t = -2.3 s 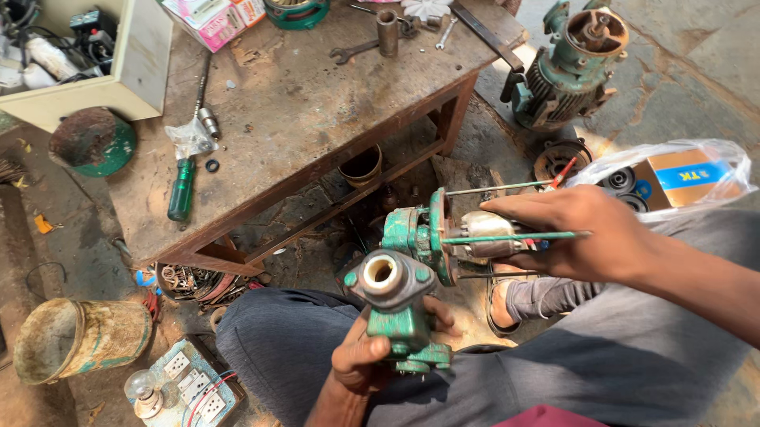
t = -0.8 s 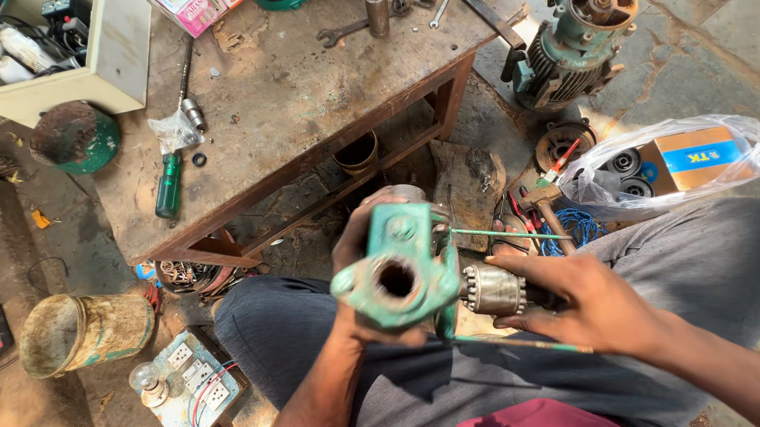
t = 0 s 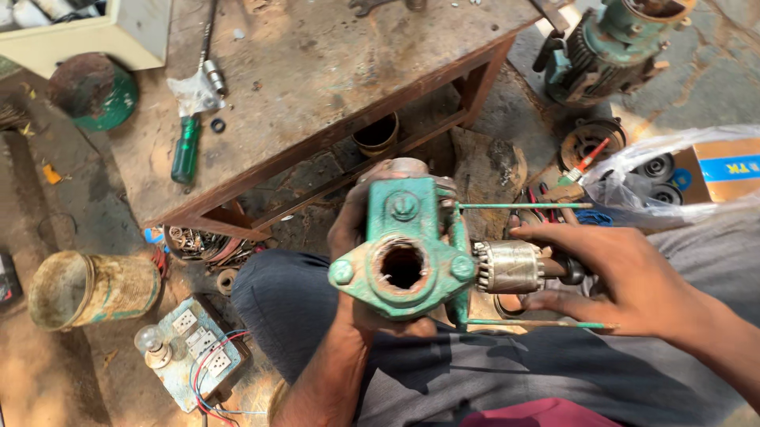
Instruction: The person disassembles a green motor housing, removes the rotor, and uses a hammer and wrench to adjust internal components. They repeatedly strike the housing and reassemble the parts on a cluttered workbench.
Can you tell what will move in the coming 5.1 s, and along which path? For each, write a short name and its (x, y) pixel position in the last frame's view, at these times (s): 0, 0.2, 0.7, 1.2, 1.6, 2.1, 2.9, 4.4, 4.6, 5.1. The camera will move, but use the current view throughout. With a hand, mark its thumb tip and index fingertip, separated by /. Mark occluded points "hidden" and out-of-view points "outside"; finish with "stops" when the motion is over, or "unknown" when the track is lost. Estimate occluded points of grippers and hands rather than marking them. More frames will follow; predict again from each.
green pump housing with rotor: (425, 255) (423, 253) (430, 247) (474, 258) (471, 299) (491, 282) (497, 188) (504, 179) (511, 179) (515, 179)
wooden-handled hammer: (568, 208) (568, 208) (568, 208) (568, 208) (568, 208) (568, 208) (558, 227) (563, 161) stops
left hand: (421, 325)/(392, 176) (423, 294)/(399, 183) (390, 179)/(417, 183) (434, 233)/(405, 204) (437, 300)/(443, 268) (473, 292)/(461, 269) (509, 190)/(496, 190) (507, 216)/(488, 192) stops
right hand: (535, 299)/(520, 230) (526, 295)/(509, 226) (501, 271)/(514, 227) (555, 260)/(563, 266) (514, 282)/(532, 287) (513, 253)/(512, 267) (555, 252)/(571, 256) (567, 185)/(565, 199) stops

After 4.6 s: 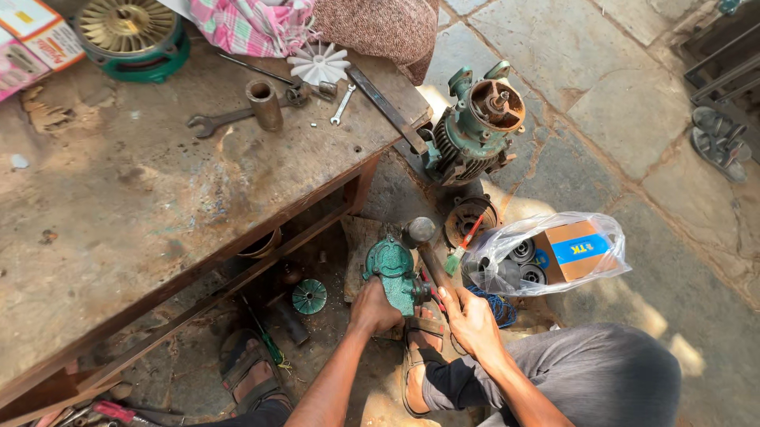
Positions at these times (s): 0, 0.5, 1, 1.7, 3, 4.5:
green pump housing with rotor: (393, 273) (397, 273) (390, 262) (388, 274) (376, 270) (334, 387)
wooden-handled hammer: (435, 264) (432, 264) (442, 247) (408, 261) (412, 265) (486, 368)
left hand: (399, 317)/(378, 287) (397, 319)/(377, 288) (415, 307)/(395, 289) (399, 307)/(370, 273) (378, 309)/(363, 278) outside/(321, 416)
right hand: (443, 289)/(447, 296) (443, 290)/(450, 302) (449, 289)/(456, 297) (418, 287)/(425, 293) (426, 288)/(435, 297) (419, 316)/(403, 274)

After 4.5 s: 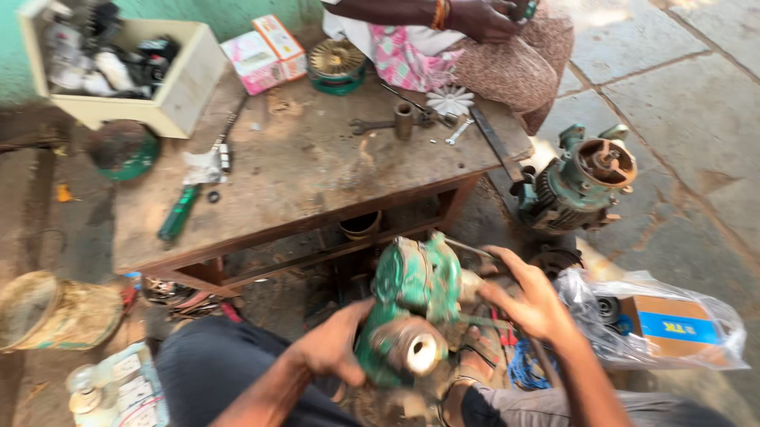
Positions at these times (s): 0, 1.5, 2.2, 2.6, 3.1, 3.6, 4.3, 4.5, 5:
green pump housing with rotor: (413, 302) (315, 192) (323, 133) (341, 123) (344, 127) (345, 140) (311, 141) (317, 145) (307, 147)
left hand: (368, 382)/(400, 314) (257, 190)/(272, 176) (304, 93)/(290, 103) (338, 74)/(298, 82) (348, 87)/(312, 83) (337, 98)/(318, 102) (274, 95)/(269, 117) (272, 101)/(268, 128) (266, 108)/(256, 108)
right hand: (490, 285)/(487, 254) (361, 230)/(363, 213) (348, 177)/(357, 177) (366, 169)/(354, 197) (359, 192)/(379, 179) (392, 190)/(397, 174) (379, 150)/(376, 125) (375, 138)/(375, 112) (361, 124)/(371, 110)

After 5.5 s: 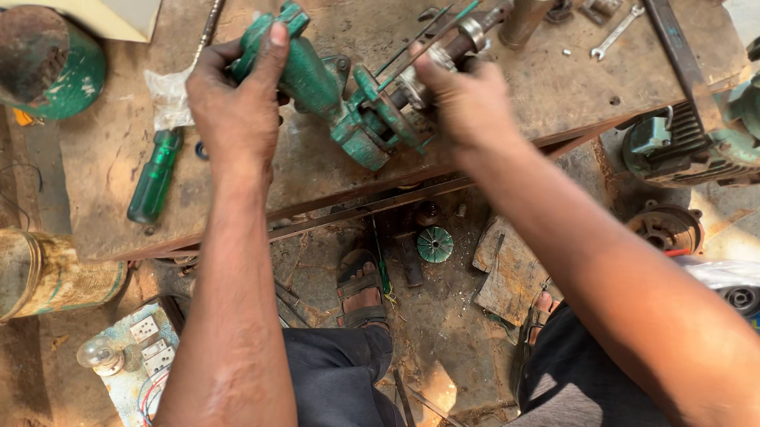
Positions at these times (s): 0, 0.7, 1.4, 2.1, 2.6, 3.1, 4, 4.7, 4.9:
green pump housing with rotor: (362, 101) (362, 101) (354, 143) (354, 113) (366, 119) (378, 113) (383, 111) (379, 101) (380, 108)
small silver open-ended wrench: (617, 32) (617, 32) (617, 32) (611, 42) (648, 26) (452, 148) (444, 143) (452, 141) (478, 126)
left hand: (280, 33)/(254, 50) (275, 30)/(250, 45) (320, 165)/(230, 116) (305, 107)/(229, 108) (356, 141)/(282, 77) (358, 173)/(321, 124) (339, 168)/(321, 122) (361, 172)/(320, 122) (365, 171)/(320, 121)
right hand: (423, 62)/(438, 66) (409, 70)/(434, 62) (358, 77)/(425, 36) (627, 55)/(605, 36) (639, 26)/(643, 9) (463, 154)/(460, 137) (455, 143)/(466, 128) (454, 145)/(469, 127) (474, 134)/(485, 121)

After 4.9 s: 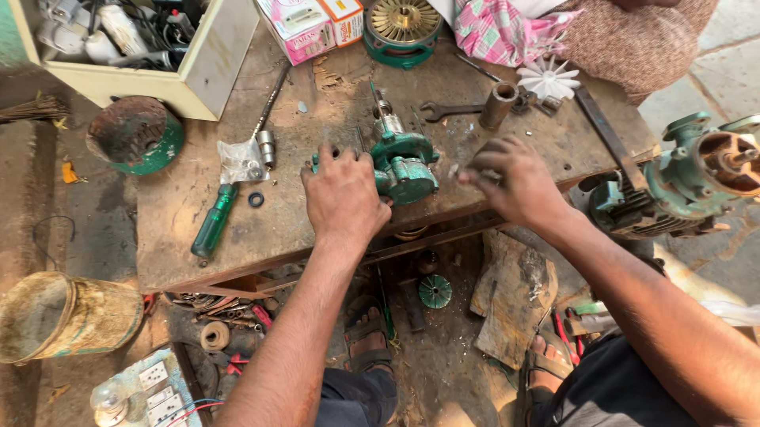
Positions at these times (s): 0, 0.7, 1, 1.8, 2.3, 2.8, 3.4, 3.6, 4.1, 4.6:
green pump housing with rotor: (399, 164) (401, 160) (400, 165) (394, 170) (410, 177) (401, 163) (390, 168) (395, 176) (390, 168) (391, 167)
small silver open-ended wrench: (463, 173) (522, 161) (542, 158) (530, 149) stops
larger silver combination wrench: hidden hidden hidden hidden hidden (535, 248) outside outside (477, 166) (434, 169)
left hand: (387, 206)/(359, 171) (389, 204)/(363, 159) (390, 207)/(360, 164) (382, 213)/(363, 173) (386, 214)/(368, 182) (381, 203)/(360, 170) (376, 206)/(347, 172) (371, 217)/(344, 182) (355, 197)/(345, 174) (357, 198)/(349, 174)
right hand: (461, 180)/(467, 173) (454, 160)/(462, 145) (553, 132)/(559, 134) (547, 328)/(554, 337) (551, 313)/(549, 316) (523, 286)/(521, 250) outside outside/(714, 419) (455, 181)/(467, 158) (431, 179)/(426, 159)

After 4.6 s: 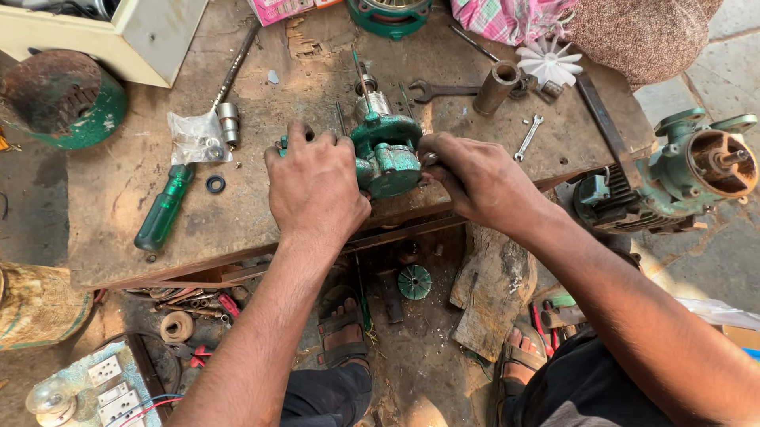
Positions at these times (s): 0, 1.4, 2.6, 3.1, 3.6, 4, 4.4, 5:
larger silver combination wrench: (435, 160) (450, 175) (431, 156) (438, 173) (445, 171) (424, 212) (436, 158) (424, 154)
right hand: (430, 172)/(426, 148) (459, 172)/(459, 166) (452, 168)/(432, 158) (441, 170)/(437, 161) (452, 171)/(457, 163) (444, 225)/(429, 221) (437, 171)/(446, 162) (431, 161)/(423, 142)

